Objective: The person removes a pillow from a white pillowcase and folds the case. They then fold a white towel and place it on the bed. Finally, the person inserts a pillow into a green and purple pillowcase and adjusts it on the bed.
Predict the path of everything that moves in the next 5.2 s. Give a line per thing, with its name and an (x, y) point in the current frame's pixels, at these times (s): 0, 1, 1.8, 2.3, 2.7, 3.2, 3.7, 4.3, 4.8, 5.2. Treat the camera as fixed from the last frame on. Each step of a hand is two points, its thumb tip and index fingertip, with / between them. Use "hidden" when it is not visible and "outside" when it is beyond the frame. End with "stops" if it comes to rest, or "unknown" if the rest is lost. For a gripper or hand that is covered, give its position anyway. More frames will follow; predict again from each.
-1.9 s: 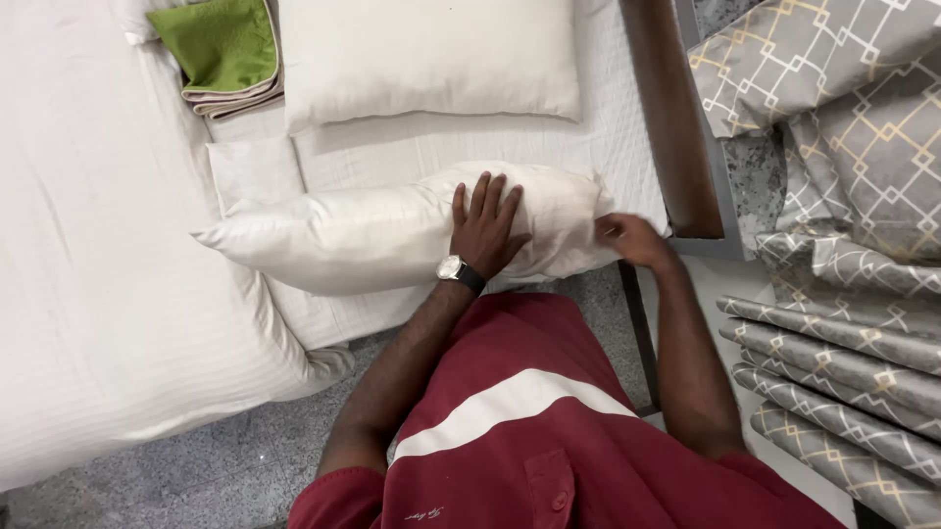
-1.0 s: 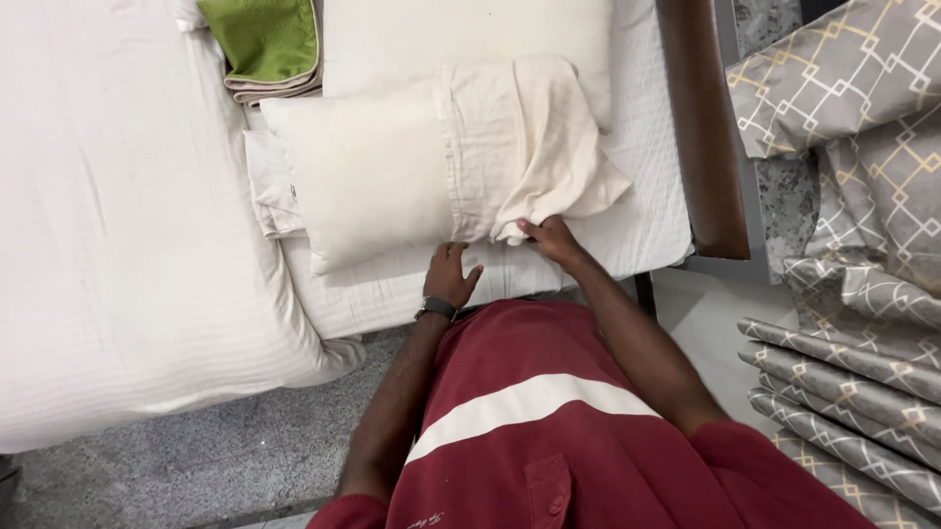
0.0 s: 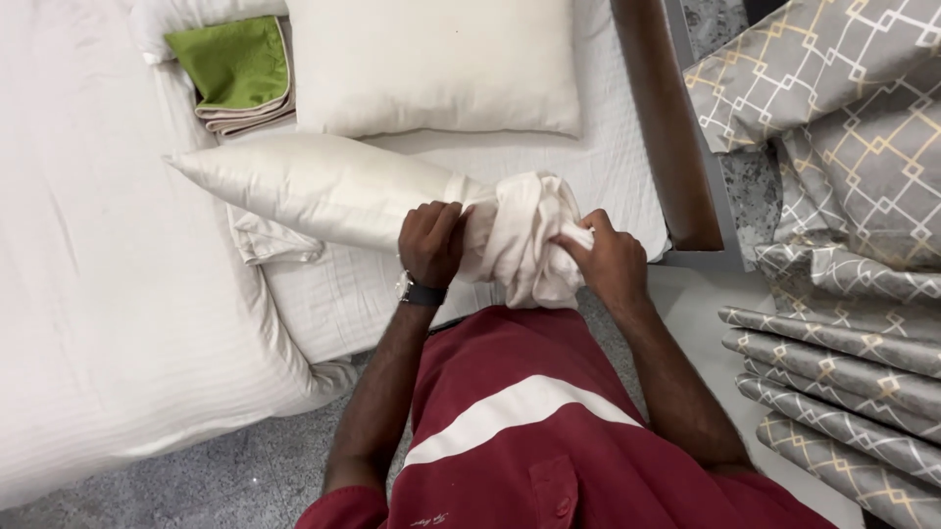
white pillow: (368, 194) (396, 161) (406, 150) (422, 142) (428, 140) (426, 139) (426, 139) (428, 122) (421, 129) (434, 132)
cream striped pillowcase: (526, 238) (551, 187) (561, 187) (570, 179) (569, 171) (565, 153) (561, 170) (554, 138) (565, 169) (579, 153)
left hand: (468, 209)/(459, 208) (508, 207)/(493, 179) (493, 240)/(476, 219) (497, 262)/(495, 248) (493, 242)/(496, 233) (499, 255)/(477, 222) (485, 265)/(470, 237) (492, 231)/(479, 199) (523, 216)/(520, 208) (559, 223)/(560, 218)
right hand: (553, 245)/(586, 229) (604, 199)/(617, 176) (636, 213)/(644, 211) (515, 255)/(521, 241) (516, 230)/(515, 229) (590, 207)/(591, 202) (550, 235)/(571, 220) (584, 209)/(575, 204) (593, 201)/(584, 198) (620, 194)/(603, 184)

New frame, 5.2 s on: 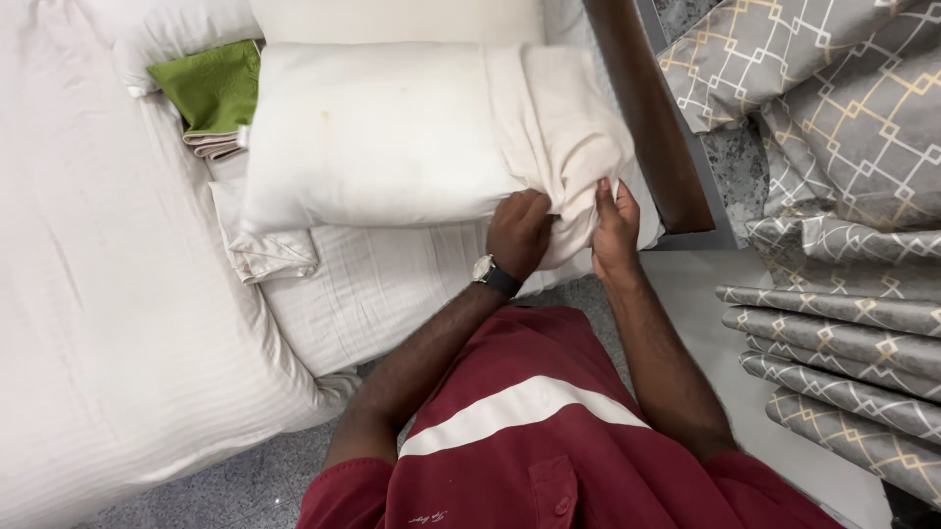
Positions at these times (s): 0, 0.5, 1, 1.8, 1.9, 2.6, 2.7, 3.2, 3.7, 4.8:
white pillow: (419, 135) (424, 155) (417, 182) (412, 199) (398, 198) (361, 172) (336, 163) (463, 169) (463, 161) (473, 164)
cream striped pillowcase: (562, 144) (542, 118) (525, 134) (623, 179) (605, 199) (487, 161) (479, 161) (581, 138) (567, 141) (523, 214)
left hand: (548, 214)/(548, 208) (563, 243)/(556, 221) (585, 260)/(548, 203) (578, 244)/(586, 215) (577, 243)/(584, 215) (558, 253)/(565, 226) (554, 256)/(560, 231) (537, 268)/(542, 251) (491, 192)/(481, 181) (475, 278)/(478, 272)
right hand: (604, 180)/(588, 173) (624, 184)/(594, 160) (620, 211)/(611, 239) (780, 202)/(773, 177) (758, 243)/(746, 221) (546, 235)/(547, 210) (544, 232)/(553, 185) (572, 166)/(590, 153) (484, 257)/(488, 253) (561, 168)/(546, 159)

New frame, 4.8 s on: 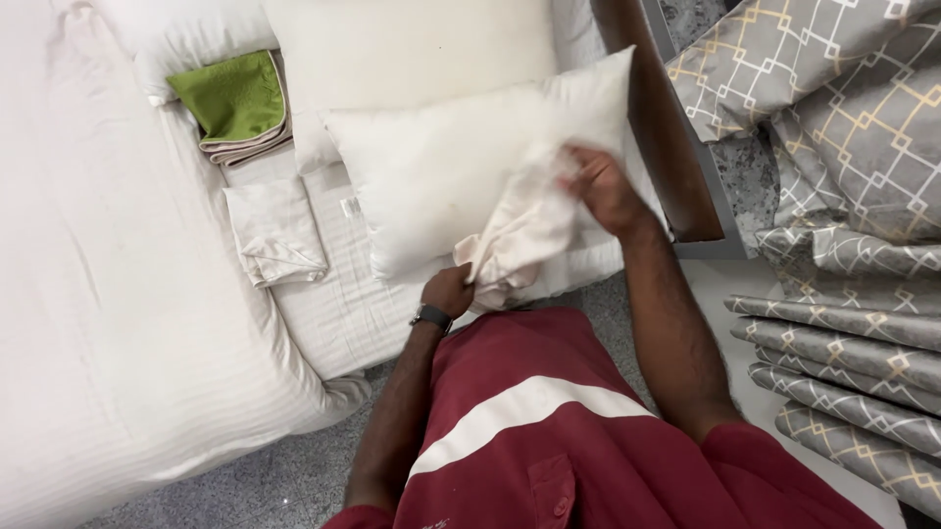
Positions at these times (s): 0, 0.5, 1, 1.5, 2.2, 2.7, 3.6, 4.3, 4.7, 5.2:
white pillow: (470, 165) (470, 165) (470, 165) (467, 190) (407, 62) (380, 39) (351, 69) stops
cream striped pillowcase: (522, 228) (393, 304) (370, 306) (370, 306) (370, 306) (370, 306) (341, 163) (406, 173) (400, 209) (393, 197)
left hand: (473, 284)/(476, 278) (339, 321)/(305, 316) (372, 260)/(357, 242) (411, 280)/(371, 259) (303, 188)/(286, 171) (329, 169)/(286, 137) (336, 232)/(327, 212) (406, 254)/(376, 228) (382, 218)/(381, 223) (260, 244)/(259, 254)
right hand: (559, 178)/(544, 168) (563, 181)/(579, 169) (608, 201)/(620, 209) (596, 234)/(600, 201) (610, 114)/(609, 83) (553, 114)/(574, 67) (451, 196)/(451, 192) (446, 212)/(418, 181) (448, 192)/(428, 175) (548, 133)/(540, 112)

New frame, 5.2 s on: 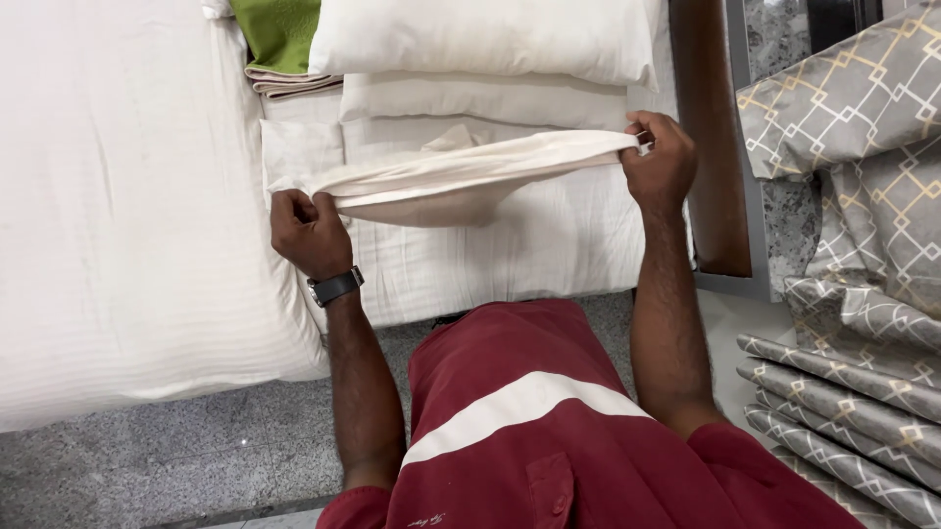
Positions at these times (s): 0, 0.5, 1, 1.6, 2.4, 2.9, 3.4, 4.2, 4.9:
cream striped pillowcase: (470, 176) (467, 192) (475, 207) (468, 202) (538, 177) (561, 191) (574, 199) (580, 211) (511, 205)
left hand: (313, 196)/(312, 207) (353, 203)/(357, 222) (422, 203)/(434, 209) (395, 206)/(395, 232) (365, 198)/(348, 191) (471, 236)/(455, 218) (379, 191)/(386, 193) (533, 304)/(517, 261) (334, 240)/(341, 207)
right hand: (631, 140)/(631, 116) (587, 139)/(588, 129) (548, 222)/(550, 178) (529, 212)/(516, 203) (672, 139)/(662, 141) (656, 174)/(648, 167) (716, 177)/(711, 166) (719, 187)/(708, 187) (795, 181)/(796, 161)

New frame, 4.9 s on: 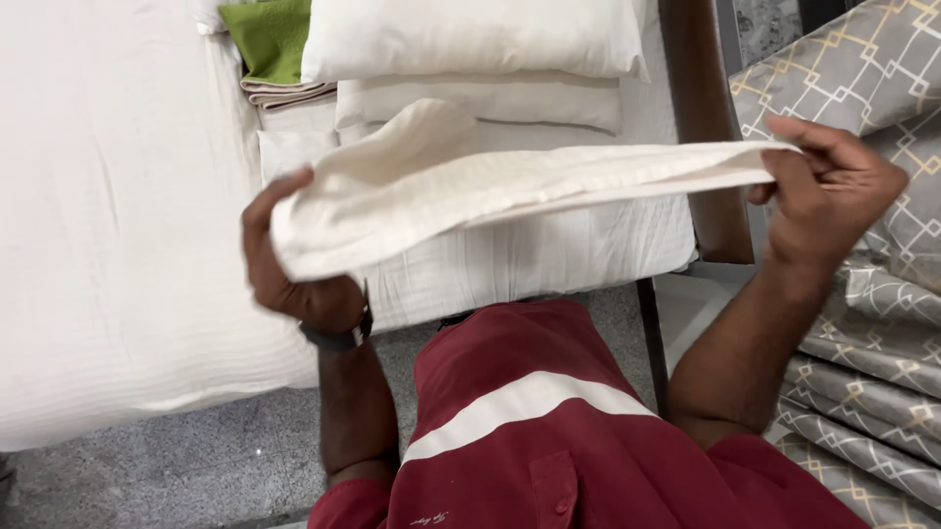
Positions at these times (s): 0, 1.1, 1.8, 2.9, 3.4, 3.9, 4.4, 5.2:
cream striped pillowcase: (485, 184) (438, 226) (461, 175) (441, 144) (475, 218) (437, 143) (453, 179) (447, 265)
left hand: (305, 227)/(312, 194) (396, 293)/(368, 301) (385, 231)/(389, 220) (268, 195)/(186, 134) (140, 306)/(68, 280) (179, 92)/(165, 45) (30, 256)/(1, 226) (281, 378)/(268, 335)
right hand: (781, 143)/(780, 123) (542, 282)/(552, 276) (600, 161)/(587, 152) (653, 138)/(671, 56) (837, 209)/(806, 182) (688, 7)/(672, 10) (856, 156)/(842, 135) (618, 325)/(614, 324)

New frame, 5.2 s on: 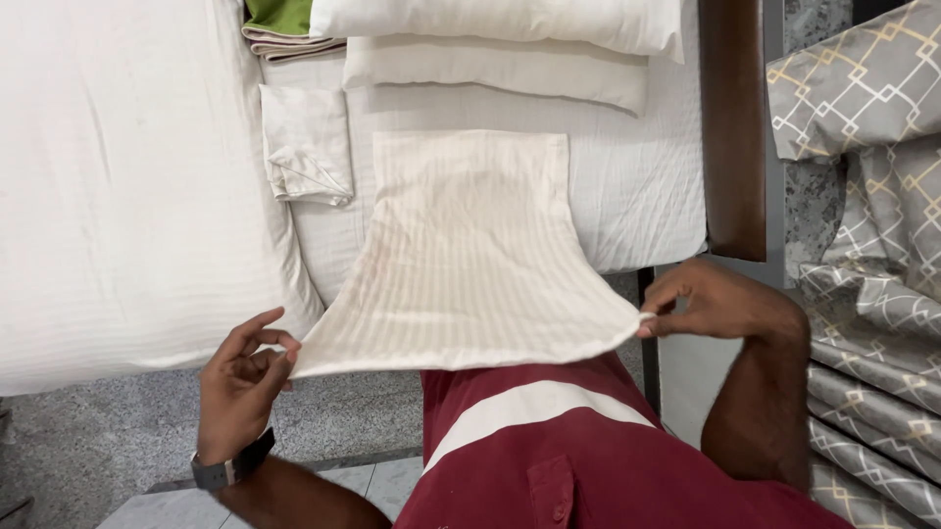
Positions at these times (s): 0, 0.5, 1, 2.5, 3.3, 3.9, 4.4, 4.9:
cream striped pillowcase: (470, 257) (466, 203) (467, 206) (465, 208) (463, 177) (463, 192) (453, 190) (450, 188)
left hand: (291, 356)/(280, 311) (339, 148)/(337, 126) (382, 256)/(357, 244) (362, 250)/(357, 248) (391, 212)/(363, 203) (380, 176)/(355, 160) (360, 161)/(333, 156) (399, 200)/(384, 205)
right hand: (642, 337)/(637, 334) (584, 164)/(599, 175) (552, 254)/(565, 243) (567, 249)/(565, 257) (552, 201)/(574, 187) (549, 178)/(561, 152) (542, 150)/(550, 135) (510, 182)/(517, 143)

